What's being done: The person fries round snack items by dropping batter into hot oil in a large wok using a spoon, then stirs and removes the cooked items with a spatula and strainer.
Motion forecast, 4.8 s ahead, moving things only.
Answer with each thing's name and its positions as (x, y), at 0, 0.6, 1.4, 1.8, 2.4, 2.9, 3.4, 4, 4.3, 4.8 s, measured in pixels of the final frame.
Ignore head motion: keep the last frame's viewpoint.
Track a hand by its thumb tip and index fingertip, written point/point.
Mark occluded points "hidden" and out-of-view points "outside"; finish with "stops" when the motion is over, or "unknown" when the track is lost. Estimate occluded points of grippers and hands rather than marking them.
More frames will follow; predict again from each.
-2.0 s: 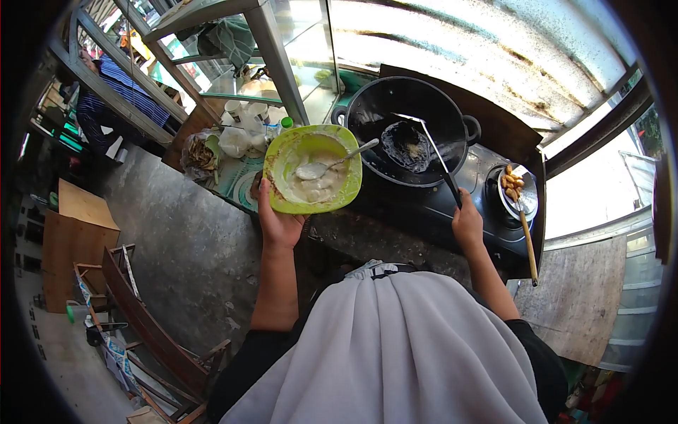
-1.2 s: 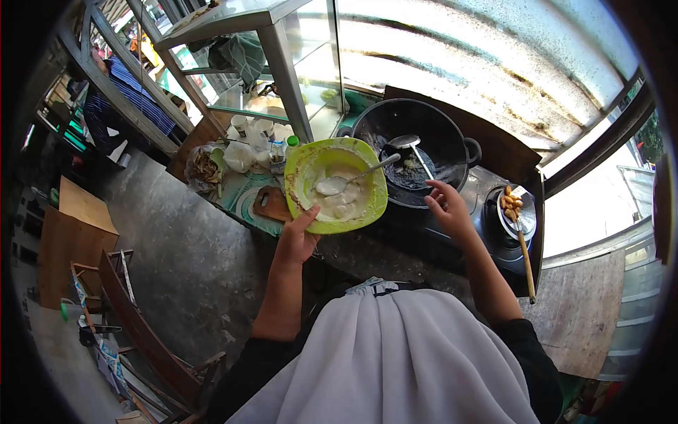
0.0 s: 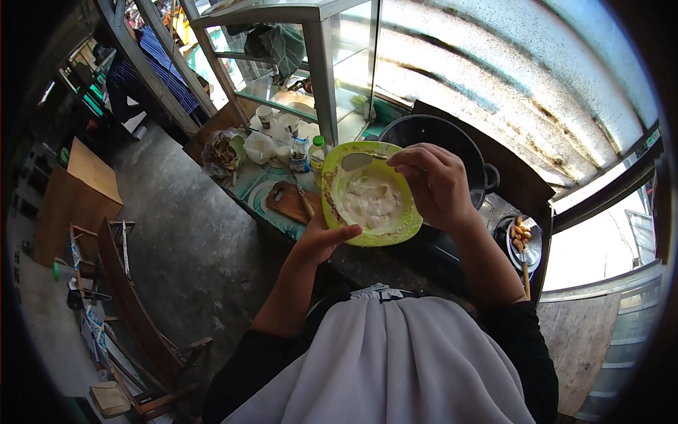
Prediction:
lime green batter bowl: (371, 195) (363, 188) (365, 189) (363, 186) (375, 192) (367, 183) (326, 179) (304, 186) (324, 181) (414, 189)
metal spoon: (374, 158) (394, 182) (399, 170) (402, 165) (406, 193) (420, 170) (461, 162) (455, 184) (470, 178) (462, 182)
left hand: (359, 230)/(355, 190) (355, 224)/(348, 181) (353, 220)/(348, 183) (348, 216)/(342, 176) (355, 215)/(348, 180) (346, 203)/(345, 182) (302, 199)/(303, 180) (278, 206)/(282, 192) (296, 198)/(302, 184) (376, 171)/(394, 173)
right hand: (400, 169)/(398, 164) (422, 161)/(414, 170) (429, 158)/(422, 165) (425, 177)/(425, 171) (439, 161)/(431, 176) (470, 154)/(455, 163) (498, 156)/(484, 160) (464, 173)/(463, 177) (491, 170)/(485, 175) (502, 172)/(488, 178)

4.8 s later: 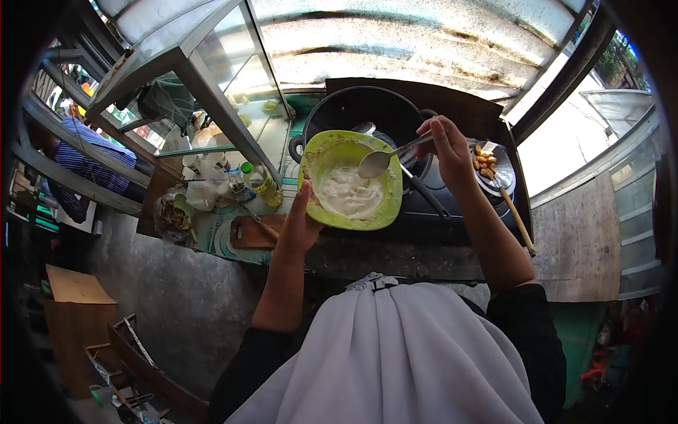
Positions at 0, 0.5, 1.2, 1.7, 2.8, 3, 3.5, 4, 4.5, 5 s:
lime green batter bowl: (351, 180) (366, 188) (290, 178) (261, 196) (315, 202) (308, 204) (279, 194) (249, 194) (255, 193) (293, 199)
metal spoon: (396, 152) (405, 176) (383, 144) (356, 159) (328, 190) (315, 190) (359, 148) (349, 150) (361, 143) (316, 175)
left hand: (302, 184)/(324, 173) (322, 179)/(343, 172) (252, 192)/(273, 179) (225, 217)/(243, 200) (278, 211)/(295, 190) (273, 215)/(287, 190) (238, 204)/(261, 189) (209, 212)/(231, 196) (219, 209)/(239, 195) (242, 201)/(266, 187)
right hand: (435, 123)/(423, 136) (433, 150)/(423, 163) (416, 131)/(406, 137) (361, 157)/(366, 158) (355, 161)/(351, 175) (343, 160)/(338, 175) (397, 130)/(384, 139) (357, 145)/(360, 147) (379, 134)/(374, 138) (339, 154)/(336, 163)

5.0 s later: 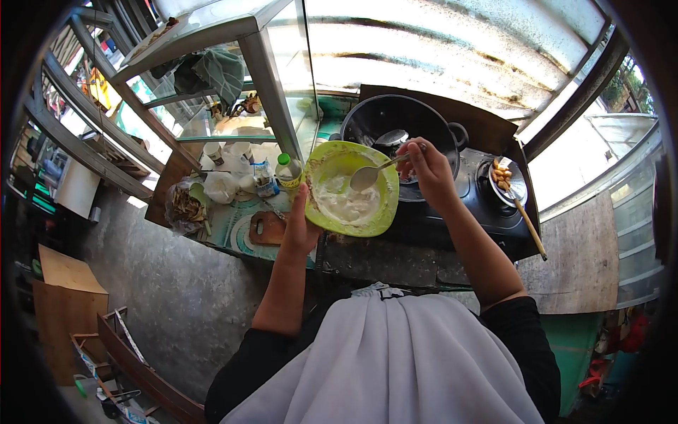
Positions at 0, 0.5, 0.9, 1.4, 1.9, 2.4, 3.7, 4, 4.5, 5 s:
lime green batter bowl: (352, 189) (336, 201) (331, 201) (341, 197) (346, 210) (342, 215) (344, 208) (346, 207) (349, 198) (318, 210)
metal spoon: (383, 165) (375, 196) (361, 170) (375, 183) (378, 180) (375, 191) (378, 216) (388, 208) (416, 172) (415, 170)
left hand: (300, 185)/(322, 175) (292, 208)/(308, 194) (279, 205)/(303, 191) (285, 206)/(306, 191) (286, 212)/(312, 196) (288, 219)/(310, 202) (310, 220)/(314, 194) (315, 219)/(315, 193) (311, 206)/(323, 194) (281, 229)/(292, 214)
right hand: (410, 147)/(403, 156) (387, 157)/(386, 177) (393, 169)/(386, 171) (405, 198)/(405, 191) (418, 203)/(415, 195) (406, 202)/(404, 200) (393, 215)/(398, 215) (414, 178)/(407, 193) (459, 154)/(447, 161) (422, 173)/(424, 173)

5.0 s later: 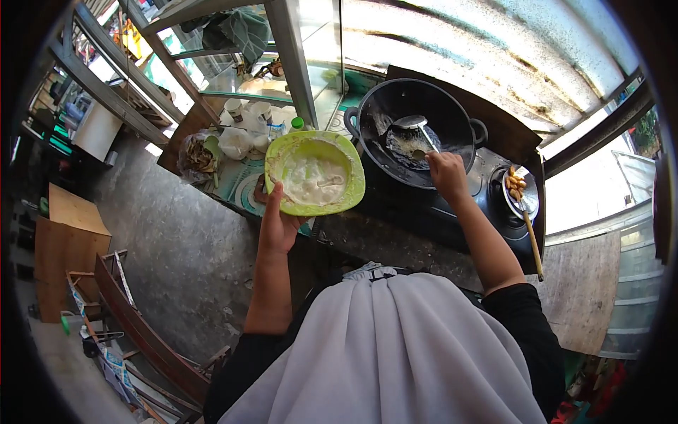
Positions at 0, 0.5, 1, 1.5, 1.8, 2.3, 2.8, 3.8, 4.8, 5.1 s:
lime green batter bowl: (315, 173) (335, 175) (358, 180) (348, 172) (344, 165) (319, 158) (302, 166) (340, 176) (336, 171) (321, 166)
metal spoon: (424, 155) (425, 137) (397, 171) (399, 159) (401, 154) (453, 131) (448, 125) (366, 169) (390, 142) (424, 129)
left hand: (274, 184)/(290, 173) (300, 185)/(311, 173) (316, 174)/(337, 168) (306, 169)/(326, 162) (304, 164)/(322, 155) (282, 165)/(300, 157) (263, 175)/(283, 165) (299, 175)/(319, 164) (295, 172)/(313, 162) (280, 170)/(297, 159)
right hand: (430, 159)/(432, 159) (469, 126)/(453, 132) (408, 145)/(411, 156) (445, 138)/(431, 148) (443, 135)/(430, 144) (476, 128)/(467, 132) (464, 118)/(460, 122) (398, 137)/(387, 154) (439, 125)/(422, 135) (458, 125)/(446, 129)

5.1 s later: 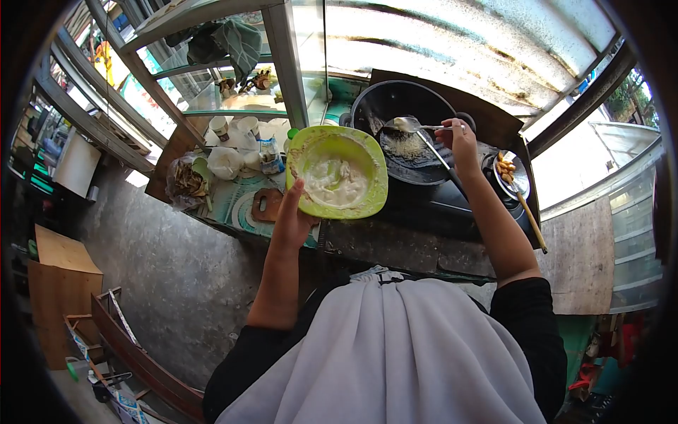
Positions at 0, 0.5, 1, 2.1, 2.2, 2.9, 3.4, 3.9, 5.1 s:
lime green batter bowl: (337, 173) (312, 176) (335, 171) (377, 184) (381, 180) (453, 179) (459, 187) (458, 201) (385, 206)
metal spoon: (424, 127) (418, 150) (423, 132) (398, 172) (416, 152) (480, 170) (496, 181) (490, 168) (449, 133)
left hand: (296, 181)/(309, 169) (271, 189)/(284, 175) (296, 180)/(309, 168) (334, 182)/(351, 173) (333, 175)/(354, 168) (424, 169)/(424, 162) (422, 191)/(428, 175) (418, 208)/(425, 190) (356, 233)/(355, 211)
right hand: (456, 120)/(444, 125) (424, 153)/(426, 155) (460, 127)/(446, 132) (434, 166)/(428, 166) (445, 170)/(441, 167) (512, 152)/(500, 160) (526, 184)/(519, 184) (524, 160)/(511, 163) (462, 122)/(457, 127)

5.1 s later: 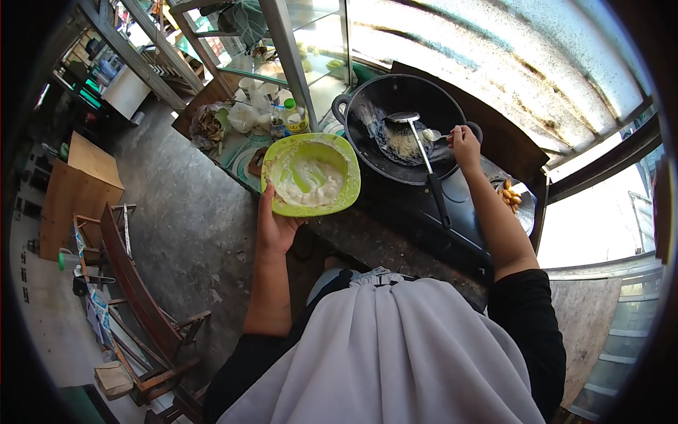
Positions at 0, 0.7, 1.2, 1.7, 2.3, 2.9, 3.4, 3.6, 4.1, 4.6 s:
lime green batter bowl: (310, 175) (281, 190) (340, 157) (411, 150) (382, 132) (300, 119) (267, 136) (261, 136) (261, 128) (282, 137)
metal spoon: (441, 136) (423, 115) (438, 111) (455, 125) (430, 114) (316, 92) (289, 111) (262, 132) (257, 132) (304, 147)
left hand: (265, 187)/(285, 172) (241, 207)/(258, 191) (295, 161)/(313, 152) (357, 115)/(382, 115) (348, 142)/(358, 123) (271, 154)/(289, 117) (237, 171)/(258, 129) (235, 173)/(253, 127) (238, 172)/(252, 121) (268, 178)/(279, 121)
right hand: (457, 126)/(453, 132) (424, 89)/(428, 103) (478, 87)/(468, 101) (474, 117)/(472, 113) (472, 94)/(458, 108) (352, 109)/(346, 107) (313, 109)/(312, 113) (284, 116)/(286, 125) (277, 140)/(277, 141) (344, 141)/(331, 148)

